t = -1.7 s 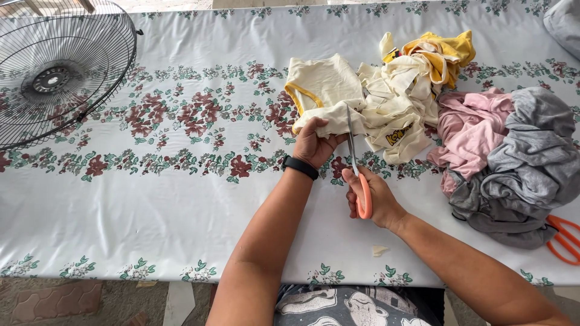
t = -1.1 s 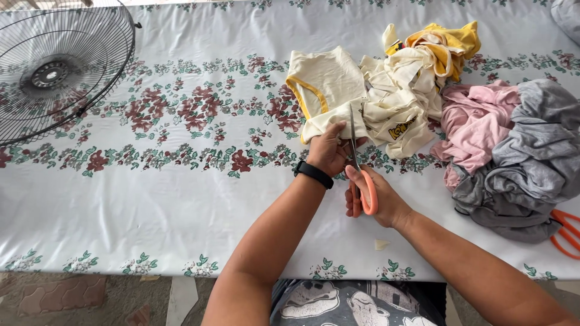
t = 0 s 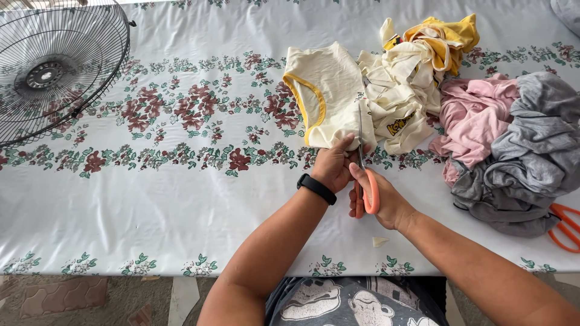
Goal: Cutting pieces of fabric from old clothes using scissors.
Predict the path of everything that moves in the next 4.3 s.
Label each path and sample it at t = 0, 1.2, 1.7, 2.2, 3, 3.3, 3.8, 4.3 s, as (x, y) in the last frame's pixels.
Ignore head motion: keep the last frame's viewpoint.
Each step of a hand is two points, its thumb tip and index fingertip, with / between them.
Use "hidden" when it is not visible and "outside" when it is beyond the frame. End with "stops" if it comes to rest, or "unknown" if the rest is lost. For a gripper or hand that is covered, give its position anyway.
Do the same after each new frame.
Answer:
orange-handled scissors: (362, 167) (368, 162) (367, 156) (366, 144) (363, 139) (362, 130) (361, 125) (359, 126)
cream shirt piece with yellow collar: (328, 94) (330, 96) (330, 96) (328, 96) (329, 102) (328, 104) (329, 109) (329, 116)
left hand: (350, 134)/(351, 140) (355, 145)/(353, 149) (356, 148)/(351, 149) (356, 150)/(350, 153) (352, 156)/(346, 158) (352, 160)/(352, 157) (352, 167)/(351, 164) (350, 173)/(343, 169)
right hand: (352, 164)/(353, 185) (352, 151)/(358, 172) (353, 147)/(359, 164) (351, 132)/(356, 151) (349, 127)/(352, 142) (348, 114)/(352, 131) (346, 113)/(348, 128) (349, 119)/(352, 134)

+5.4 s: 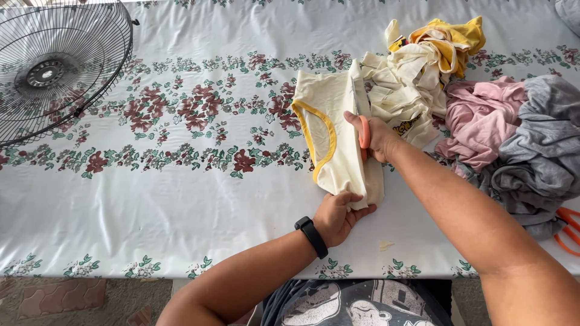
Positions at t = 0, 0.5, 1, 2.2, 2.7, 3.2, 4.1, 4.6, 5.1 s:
orange-handled scissors: (361, 121) (362, 111) (361, 104) (364, 96) (361, 114) (359, 116) (358, 116) (358, 109) (399, 123)
cream shirt piece with yellow collar: (335, 134) (337, 138) (338, 139) (338, 137) (341, 157) (341, 157) (341, 161) stops
left hand: (357, 193)/(345, 188) (360, 197)/(346, 192) (361, 199)/(347, 193) (362, 189)/(338, 209) (349, 75)/(345, 73) (343, 69)/(343, 72) (349, 93)/(350, 60) (349, 101)/(349, 66) (333, 105)/(348, 76)
right hand: (350, 114)/(351, 127) (348, 101)/(350, 119) (345, 97)/(350, 114) (348, 96)/(360, 106) (346, 119)/(352, 124) (342, 121)/(348, 127) (345, 122)/(349, 131) (365, 108)/(346, 127) (402, 135)/(391, 135)

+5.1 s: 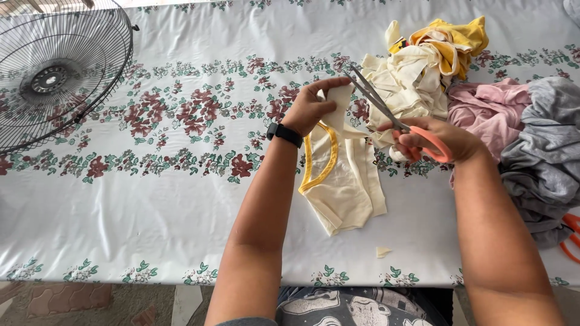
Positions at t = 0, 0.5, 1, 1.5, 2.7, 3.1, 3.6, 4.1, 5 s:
orange-handled scissors: (399, 125) (407, 136) (379, 107) (390, 107) (395, 137) (394, 137) (350, 111) (413, 118) (487, 46)
cream shirt piece with yellow collar: (339, 165) (340, 171) (341, 172) (342, 172) (341, 174) (341, 175) (341, 177) (338, 175) (336, 175)
cream fabric strip: hidden hidden hidden hidden (374, 182) (374, 182) (374, 182) (374, 182) (418, 80)
left hand: (332, 107)/(347, 77) (330, 116)/(352, 85) (342, 125)/(353, 74) (355, 124)/(355, 121) (350, 121)/(348, 123) (347, 124)/(343, 126) (340, 135)/(339, 131) (340, 112)/(344, 111) (325, 141)/(328, 104)
right hand: (401, 137)/(391, 137) (407, 155)/(388, 139) (362, 120)/(369, 112) (377, 103)/(381, 109) (389, 166)/(378, 134) (391, 168)/(380, 136) (352, 121)/(352, 109) (417, 141)/(409, 117) (460, 36)/(481, 37)

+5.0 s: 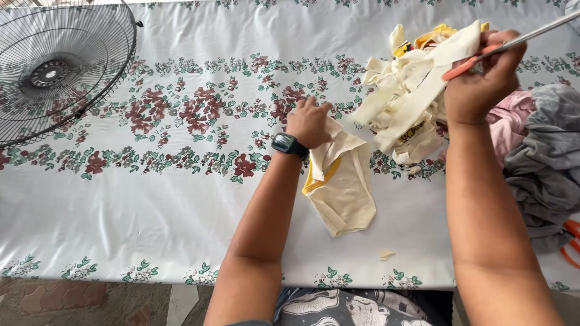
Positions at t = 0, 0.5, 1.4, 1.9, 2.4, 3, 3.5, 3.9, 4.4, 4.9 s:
orange-handled scissors: (494, 52) (400, 84) (410, 51) (352, 86) (362, 59) (355, 67) (352, 103) (365, 115) (368, 118) (376, 114)
cream shirt piece with yellow collar: (340, 176) (340, 170) (335, 143) (333, 159) (334, 154) (333, 154) (328, 146) (329, 146) (330, 144) (333, 135)
cream fabric strip: (428, 83) (383, 103) (391, 93) (412, 95) stops
left hand: (329, 141)/(332, 105) (339, 111)/(336, 108) (320, 91)/(297, 63) (350, 140)/(349, 141) (317, 108)/(325, 102) (320, 99)/(319, 103) (312, 109)/(315, 93) (341, 124)/(328, 97) (331, 108)/(335, 102) (335, 95)/(340, 92)
right hand: (468, 41)/(489, 43) (391, 100)/(400, 84) (388, 59)/(409, 46) (354, 101)/(361, 89) (363, 69)/(367, 63) (364, 76)/(361, 72) (352, 116)/(349, 110) (353, 126)/(360, 120) (356, 126)/(362, 122) (362, 119)/(368, 114)

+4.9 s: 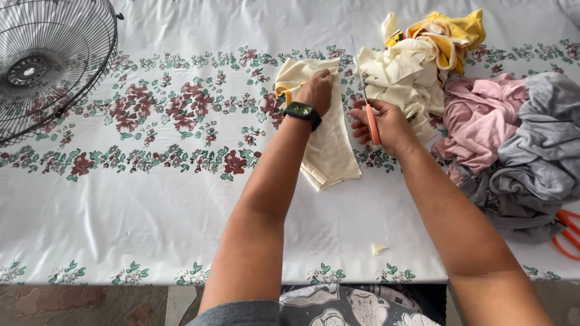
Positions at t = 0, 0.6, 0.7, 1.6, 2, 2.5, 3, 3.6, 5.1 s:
orange-handled scissors: (367, 104) (366, 111) (369, 115) (360, 166) (345, 169) (346, 172) (348, 177) (352, 173) (349, 176)
cream shirt piece with yellow collar: (324, 127) (317, 119) (316, 121) (314, 105) (313, 96) (311, 99) (311, 100) (311, 102) (313, 97)
left hand: (326, 85)/(331, 83) (316, 181)/(316, 181) (314, 184)/(311, 182) (328, 134)/(326, 134) (328, 109)/(326, 113) (327, 137)/(327, 135) (329, 140)/(331, 138) (315, 116)/(339, 131) (301, 112)/(295, 111)
right hand: (353, 110)/(359, 105) (355, 120)/(358, 115) (358, 124)/(360, 118) (362, 165)/(345, 178) (346, 171)/(334, 184) (340, 174)/(336, 188) (341, 180)/(339, 192) (345, 175)/(345, 189) (344, 179)/(338, 193)

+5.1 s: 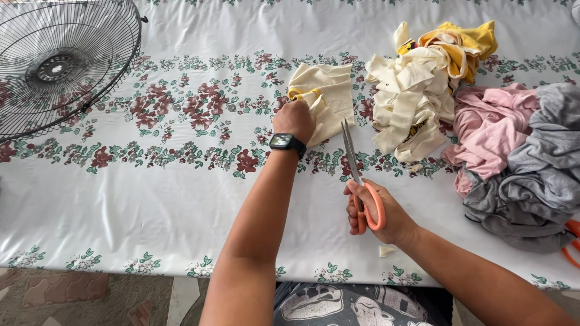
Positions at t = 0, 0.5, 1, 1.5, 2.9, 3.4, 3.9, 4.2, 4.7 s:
left hand: (311, 116)/(305, 115) (329, 123)/(335, 121) (321, 123)/(317, 114) (324, 124)/(336, 137) (332, 130)/(334, 134) (334, 137)/(333, 141) (335, 145)/(334, 146) (334, 148)/(334, 149) (336, 148)/(336, 151)
right hand: (352, 181)/(346, 194) (346, 181)/(341, 192) (347, 184)/(345, 192) (349, 183)/(345, 193) (347, 179)/(342, 191) (348, 178)/(341, 194) (349, 175)/(344, 196) (349, 176)/(344, 195) (344, 162)/(339, 188)

